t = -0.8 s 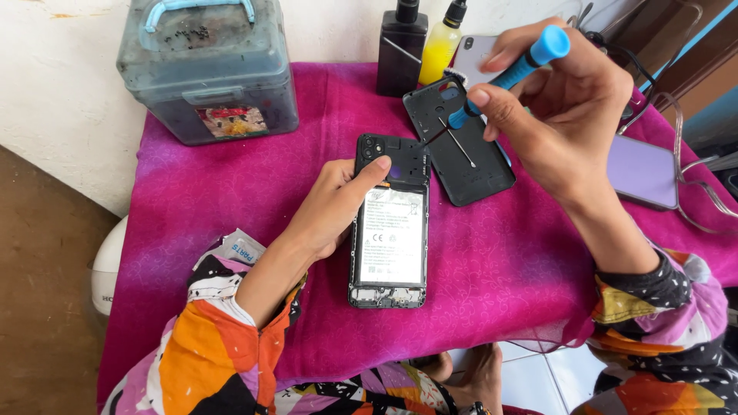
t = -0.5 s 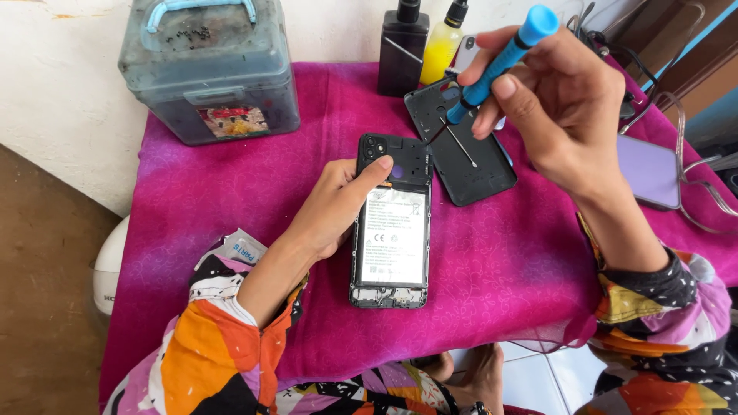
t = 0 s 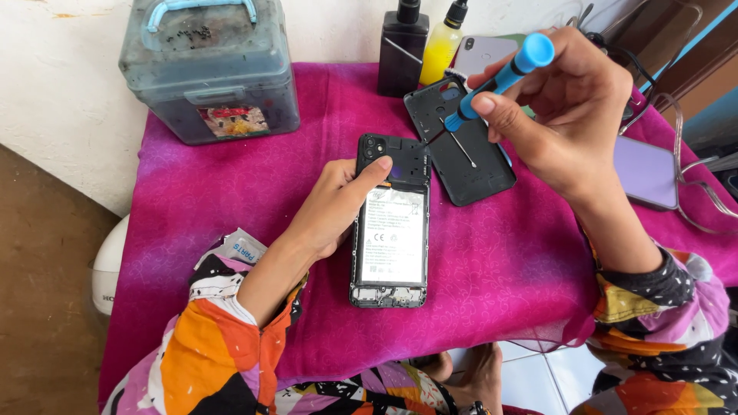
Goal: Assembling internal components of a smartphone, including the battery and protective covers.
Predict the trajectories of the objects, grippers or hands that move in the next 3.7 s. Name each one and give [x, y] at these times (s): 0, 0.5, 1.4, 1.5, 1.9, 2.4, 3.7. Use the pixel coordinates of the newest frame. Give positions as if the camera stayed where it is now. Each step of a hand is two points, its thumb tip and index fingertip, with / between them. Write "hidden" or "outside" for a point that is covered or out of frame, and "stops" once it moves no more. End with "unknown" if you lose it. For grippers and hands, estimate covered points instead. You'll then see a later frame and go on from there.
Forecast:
blue precision screwdriver: [490, 89] [495, 92] [492, 75] [492, 79] [492, 84] [495, 87] [480, 153]
black smartphone with exposed battery: [391, 221] [391, 221] [393, 222] [392, 222] [392, 221] [392, 221] [359, 215]
left hand: [390, 162]/[395, 189] [391, 162]/[395, 190] [393, 161]/[392, 193] [393, 162]/[392, 193] [392, 162]/[394, 192] [394, 161]/[395, 190] [353, 134]/[404, 127]
right hand: [476, 96]/[516, 77] [470, 94]/[540, 83] [494, 75]/[497, 53] [492, 78]/[496, 57] [485, 83]/[498, 67] [486, 89]/[512, 74] [432, 150]/[423, 148]

